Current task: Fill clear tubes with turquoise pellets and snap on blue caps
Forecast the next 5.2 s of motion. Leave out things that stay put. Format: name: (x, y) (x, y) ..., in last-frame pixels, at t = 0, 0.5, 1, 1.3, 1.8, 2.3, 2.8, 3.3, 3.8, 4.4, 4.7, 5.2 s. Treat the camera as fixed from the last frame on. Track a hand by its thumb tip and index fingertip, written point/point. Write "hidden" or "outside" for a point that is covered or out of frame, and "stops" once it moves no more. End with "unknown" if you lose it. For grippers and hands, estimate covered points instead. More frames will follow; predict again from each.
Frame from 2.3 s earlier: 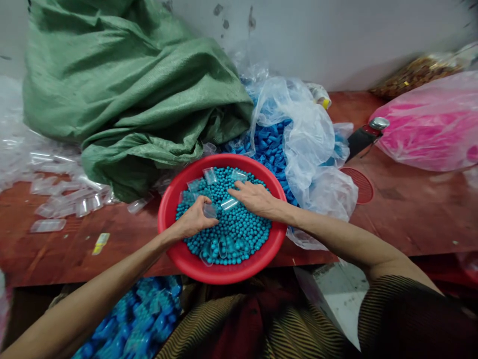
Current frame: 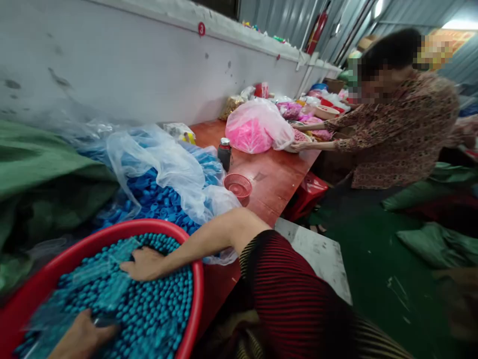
first bunch of clear tubes: hidden (99, 310) (103, 292) (114, 296) (115, 298) (159, 301) (172, 307) hidden hidden hidden hidden hidden
second bunch of clear tubes: hidden hidden hidden hidden hidden hidden hidden hidden (89, 332) (91, 307) (74, 316) (62, 343)
right hand: (124, 269)/(129, 260) (87, 286)/(93, 287) (124, 279)/(87, 283) (139, 289)/(91, 292) (125, 310)/(99, 294) (166, 305)/(145, 288) (178, 304)/(165, 298) (140, 291)/(139, 286) (122, 284)/(111, 284) (120, 289)/(98, 288) (88, 315)/(68, 310) (72, 338)/(53, 341)

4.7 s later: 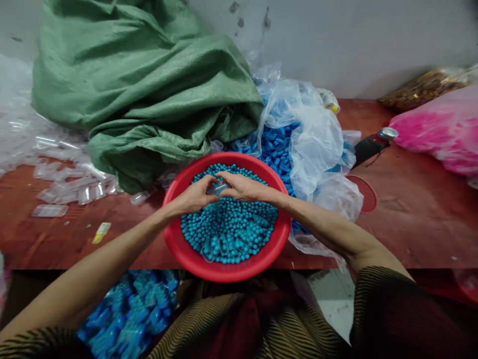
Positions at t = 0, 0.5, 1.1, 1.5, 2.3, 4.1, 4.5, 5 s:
second bunch of clear tubes: (217, 187) (211, 196) (190, 194) (212, 209) (219, 205) (218, 201) (217, 200) (197, 199)
left hand: (223, 196)/(219, 184) (220, 206)/(217, 193) (205, 203)/(197, 192) (212, 221)/(212, 209) (223, 217)/(221, 197) (217, 215)/(221, 193) (215, 212)/(216, 188) (203, 211)/(196, 187)
right hand: (222, 193)/(215, 182) (216, 197)/(211, 191) (209, 190)/(208, 188) (221, 203)/(213, 201) (240, 185)/(237, 181) unknown

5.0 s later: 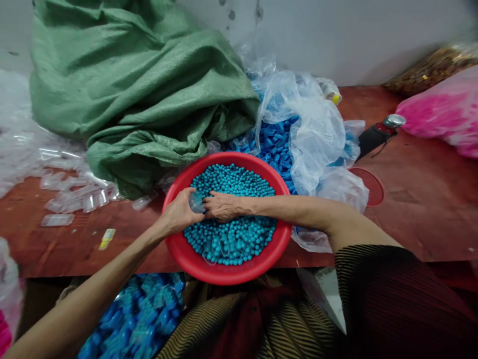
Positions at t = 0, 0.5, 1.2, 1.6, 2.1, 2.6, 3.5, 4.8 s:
second bunch of clear tubes: (196, 202) (210, 211) (219, 199) (222, 198) (223, 202) (223, 206) (208, 229) hidden
left hand: (202, 215)/(195, 190) (215, 223)/(206, 202) (234, 202)/(223, 183) (239, 206)/(218, 186) (236, 216)/(217, 190) (231, 226)/(218, 192) (208, 250)/(210, 219) (186, 172)/(190, 178)
right hand: (215, 220)/(210, 225) (230, 174)/(225, 174) (220, 174)/(216, 182) (220, 182)/(213, 181) (230, 204)/(219, 186) (227, 224)/(212, 194) (215, 238)/(209, 224) (199, 175)/(194, 180)

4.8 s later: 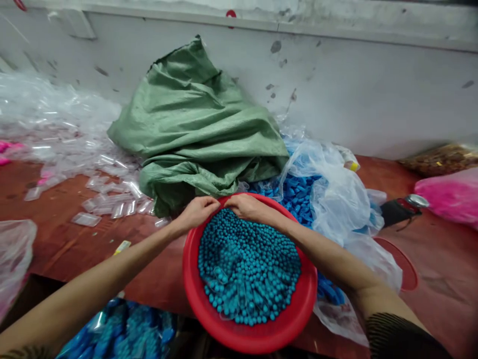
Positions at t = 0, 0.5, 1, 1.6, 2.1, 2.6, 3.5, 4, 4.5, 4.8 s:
green woven sack: (196, 135) (192, 114) (191, 118) (185, 116) (198, 129) stops
third bunch of clear tubes: hidden hidden hidden hidden hidden hidden (240, 186) (230, 226) stops
left hand: (221, 205)/(220, 210) (196, 163)/(186, 149) (203, 197)/(206, 186) (171, 161)/(174, 151) (187, 196)/(185, 197) unknown
right hand: (229, 209)/(222, 212) (247, 150)/(251, 146) (240, 163)/(237, 166) (261, 151)/(257, 143) (239, 183)/(245, 183) (223, 176)/(223, 175) (244, 183)/(241, 182) (255, 181)/(248, 178) unknown

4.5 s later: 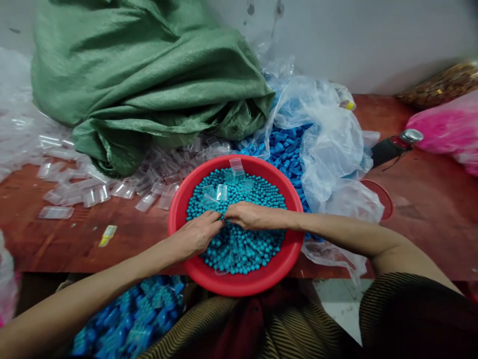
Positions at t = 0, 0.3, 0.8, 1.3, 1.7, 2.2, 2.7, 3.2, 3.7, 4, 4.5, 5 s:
third bunch of clear tubes: (215, 194) (215, 194) (209, 209) (213, 207) (201, 194) (194, 196) (199, 203) (195, 201) (192, 198) (215, 200) (215, 196) (209, 204)
left hand: (216, 228)/(222, 230) (208, 234)/(215, 231) (207, 224)/(213, 221) (218, 215)/(220, 208) (207, 197)/(207, 188) (201, 198)/(200, 191) (203, 204)/(203, 197) (199, 199)/(195, 193) (200, 202)/(199, 196) (215, 210)/(216, 202) (218, 205)/(215, 180) (206, 211)/(210, 200)

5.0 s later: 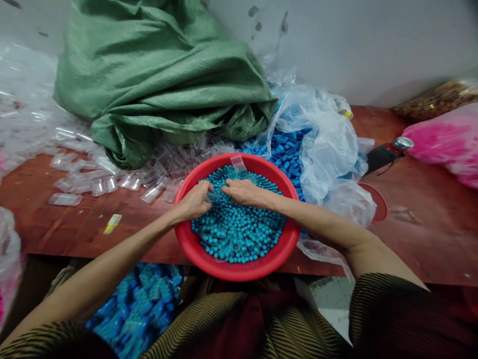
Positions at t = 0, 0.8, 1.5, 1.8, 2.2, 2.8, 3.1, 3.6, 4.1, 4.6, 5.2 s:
third bunch of clear tubes: (212, 196) (220, 193) (226, 193) (227, 196) (226, 199) (232, 200) (237, 191) (234, 189) (228, 188) (230, 195) (230, 195)
left hand: (209, 203)/(213, 193) (220, 203)/(224, 189) (226, 207)/(230, 182) (225, 206)/(231, 189) (219, 207)/(223, 194) (236, 213)/(234, 196) (250, 202)/(245, 184) (242, 205)/(237, 183) (236, 203)/(232, 179) (237, 211)/(234, 185) (235, 210)/(238, 189)
right hand: (229, 195)/(225, 193) (243, 177)/(241, 177) (235, 191)/(230, 187) (233, 190)/(223, 190) (247, 176)/(242, 179) (245, 173)/(239, 180) (241, 174)/(233, 179) (246, 185)/(241, 188) (244, 219)/(231, 218) (241, 191)/(231, 185) (239, 188)/(232, 185)

